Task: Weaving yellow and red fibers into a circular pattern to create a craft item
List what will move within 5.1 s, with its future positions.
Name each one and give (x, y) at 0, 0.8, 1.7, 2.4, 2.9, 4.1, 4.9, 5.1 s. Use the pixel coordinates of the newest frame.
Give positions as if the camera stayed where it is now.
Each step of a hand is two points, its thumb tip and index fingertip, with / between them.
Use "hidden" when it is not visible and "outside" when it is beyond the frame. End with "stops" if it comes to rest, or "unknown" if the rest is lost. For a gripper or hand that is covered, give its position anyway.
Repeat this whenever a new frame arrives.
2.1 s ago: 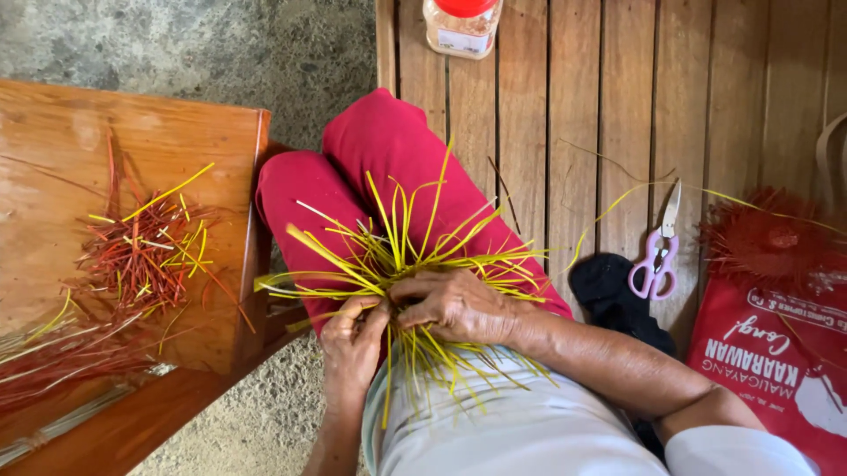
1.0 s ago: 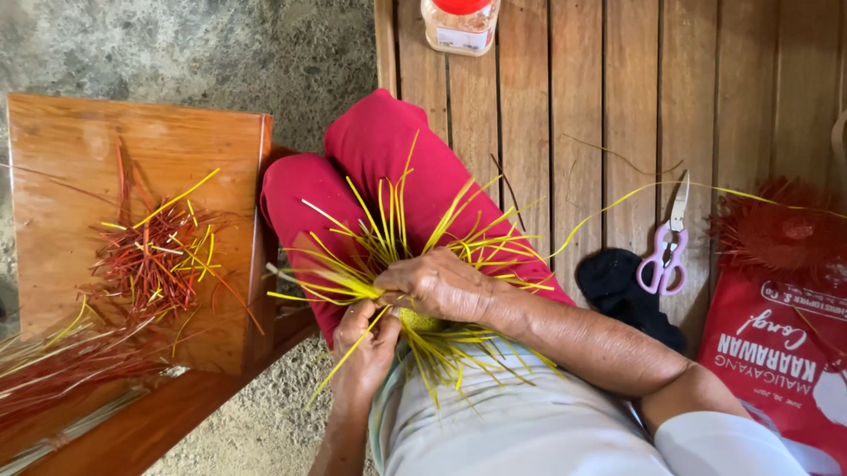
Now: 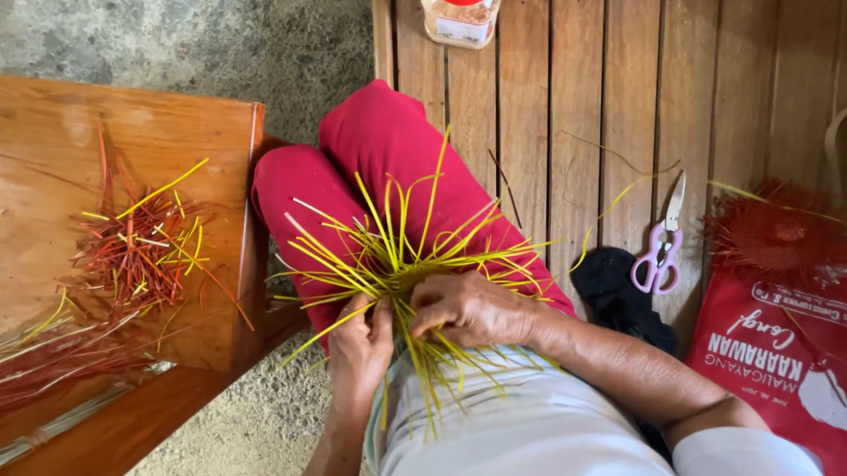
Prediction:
left hand: (384, 305)/(382, 292) (384, 305)/(383, 305) (388, 304)/(391, 291) (392, 299)/(387, 291) (384, 299)/(385, 304) (391, 304)/(395, 303) (394, 305)/(389, 301) (394, 304)/(385, 301)
right hand: (417, 329)/(412, 332) (393, 299)/(387, 295) (397, 297)/(391, 295) (394, 283)/(393, 283) (410, 331)/(402, 328) (401, 292)/(397, 290) (392, 296)/(382, 291) (393, 300)/(384, 293)

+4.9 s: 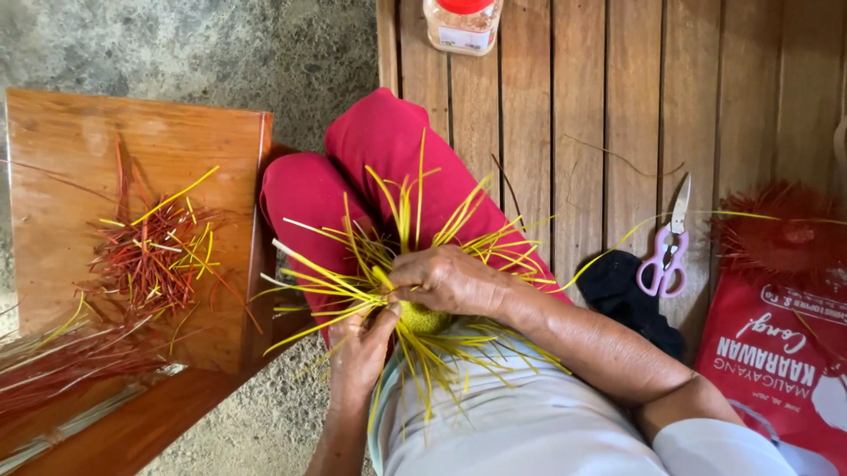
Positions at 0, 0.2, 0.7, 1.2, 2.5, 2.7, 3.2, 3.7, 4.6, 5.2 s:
yellow woven fiber craft: (418, 303) (417, 304) (418, 292) (413, 301) (426, 292) (429, 298) (417, 292) stops
left hand: (396, 307)/(392, 303) (397, 306)/(389, 303) (394, 305)/(395, 315) (397, 307)/(394, 295) (400, 302)/(395, 293) (408, 308)/(395, 300) (406, 324)/(385, 316) (403, 322)/(398, 318) (333, 306)/(324, 307) (347, 305)/(343, 307)
right hand: (394, 298)/(385, 293) (396, 303)/(387, 295) (418, 335)/(412, 331) (412, 318)/(388, 309) (436, 335)/(433, 330) (448, 294)/(425, 278) (424, 312)/(430, 306) (414, 325)/(417, 317) (430, 300)/(426, 293) (411, 300)/(406, 292)

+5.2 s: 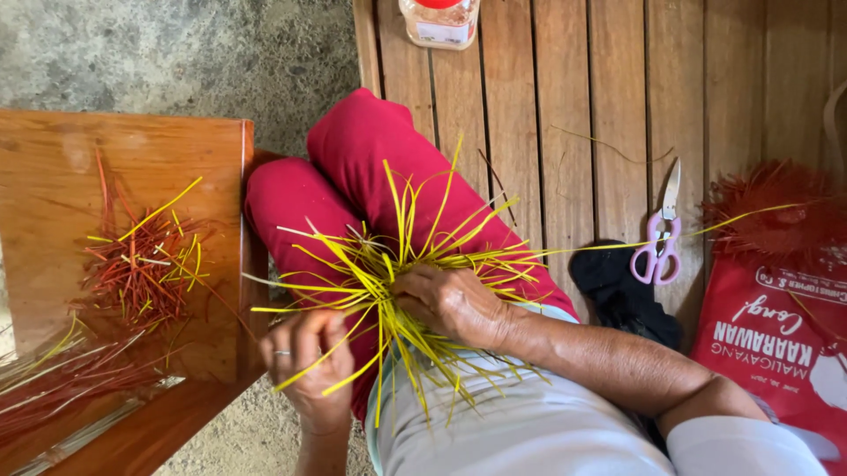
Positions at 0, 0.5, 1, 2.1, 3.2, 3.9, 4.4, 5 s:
left hand: (333, 311)/(329, 313) (366, 305)/(371, 302) (375, 302)/(380, 292) (382, 311)/(378, 310) stops
right hand: (398, 303)/(393, 295) (413, 305)/(406, 299) (408, 300)/(402, 294) (409, 289)/(412, 286) (397, 315)/(371, 304) (378, 312)/(373, 302) (397, 332)/(376, 320) (387, 301)/(392, 293)

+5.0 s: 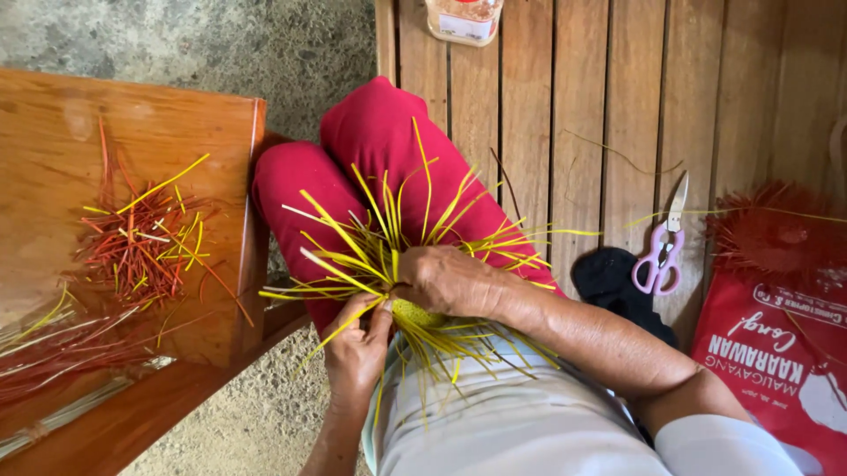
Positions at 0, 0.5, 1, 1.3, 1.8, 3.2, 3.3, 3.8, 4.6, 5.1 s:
left hand: (384, 304)/(381, 300) (383, 309)/(383, 304) (386, 304)/(384, 301) (386, 300)/(383, 297) (392, 305)/(385, 303) (390, 296)/(386, 290) (390, 295)/(388, 288) (395, 296)/(391, 289) (397, 293)/(391, 285) (388, 297)/(384, 317)
right hand: (393, 292)/(399, 285) (385, 298)/(390, 294) (406, 321)/(393, 309) (401, 301)/(391, 294) (388, 290)/(395, 289) (407, 299)/(398, 294) (410, 298)/(399, 292) (398, 286)/(402, 281) (407, 291)/(412, 290) (414, 301)/(425, 301)

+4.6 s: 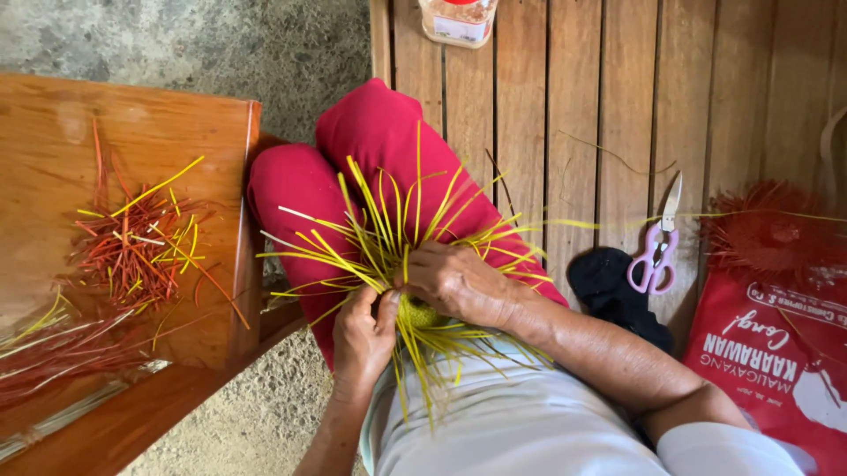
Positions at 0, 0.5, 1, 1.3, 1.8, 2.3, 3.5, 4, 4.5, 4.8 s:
yellow woven fiber craft: (417, 296) (412, 290) (417, 283) (413, 275) (410, 254) (407, 251) (411, 255) (413, 263) (405, 262) (410, 257)
short yellow fiber strand: hidden hidden hidden hidden hidden (619, 327) (615, 307) (740, 228) outside (699, 91)
left hand: (393, 294)/(387, 287) (384, 298)/(380, 318) (391, 303)/(379, 310) (377, 290)/(370, 284) (383, 272)/(380, 262) (381, 265)/(377, 257) (386, 268)/(378, 267) (387, 272)/(379, 265) (374, 268)/(361, 267) (382, 264)/(373, 261)
right hand: (402, 292)/(408, 292) (410, 302)/(420, 303) (397, 320)/(421, 319) (408, 314)/(417, 314) (403, 294)/(416, 291) (482, 313)/(475, 301) (489, 308)/(493, 310) (609, 230)/(609, 242) (743, 89)/(744, 96) (589, 137)/(595, 123)

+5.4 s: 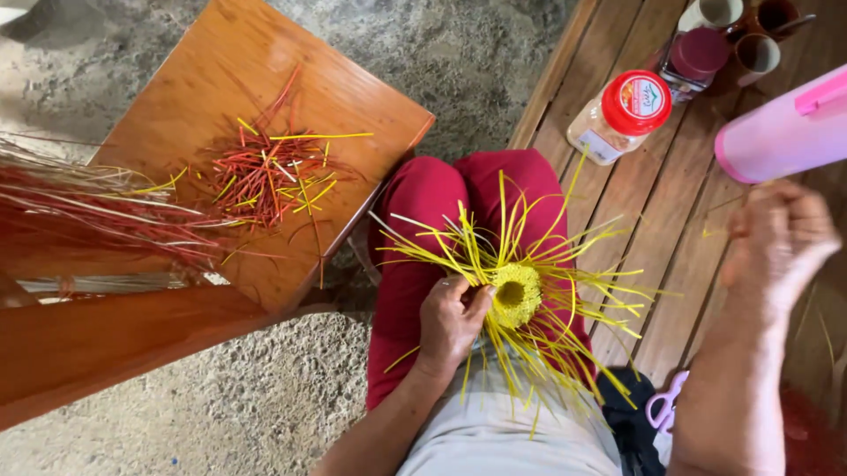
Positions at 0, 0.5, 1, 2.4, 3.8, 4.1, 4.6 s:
short yellow fiber strand: (532, 210) (235, 111) (318, 136) stops
left hand: (490, 289)/(476, 289) (489, 291)/(479, 291) (490, 291)/(484, 285) (477, 278)/(465, 303) (475, 296)/(473, 294) (469, 299)/(472, 296) (472, 294)/(470, 286)
right hand: (752, 195)/(750, 200) (298, 202)/(277, 188) (530, 308)/(510, 289) (509, 284)/(501, 281) (506, 298)/(493, 285) (494, 300)/(482, 280) (513, 305)/(496, 298)

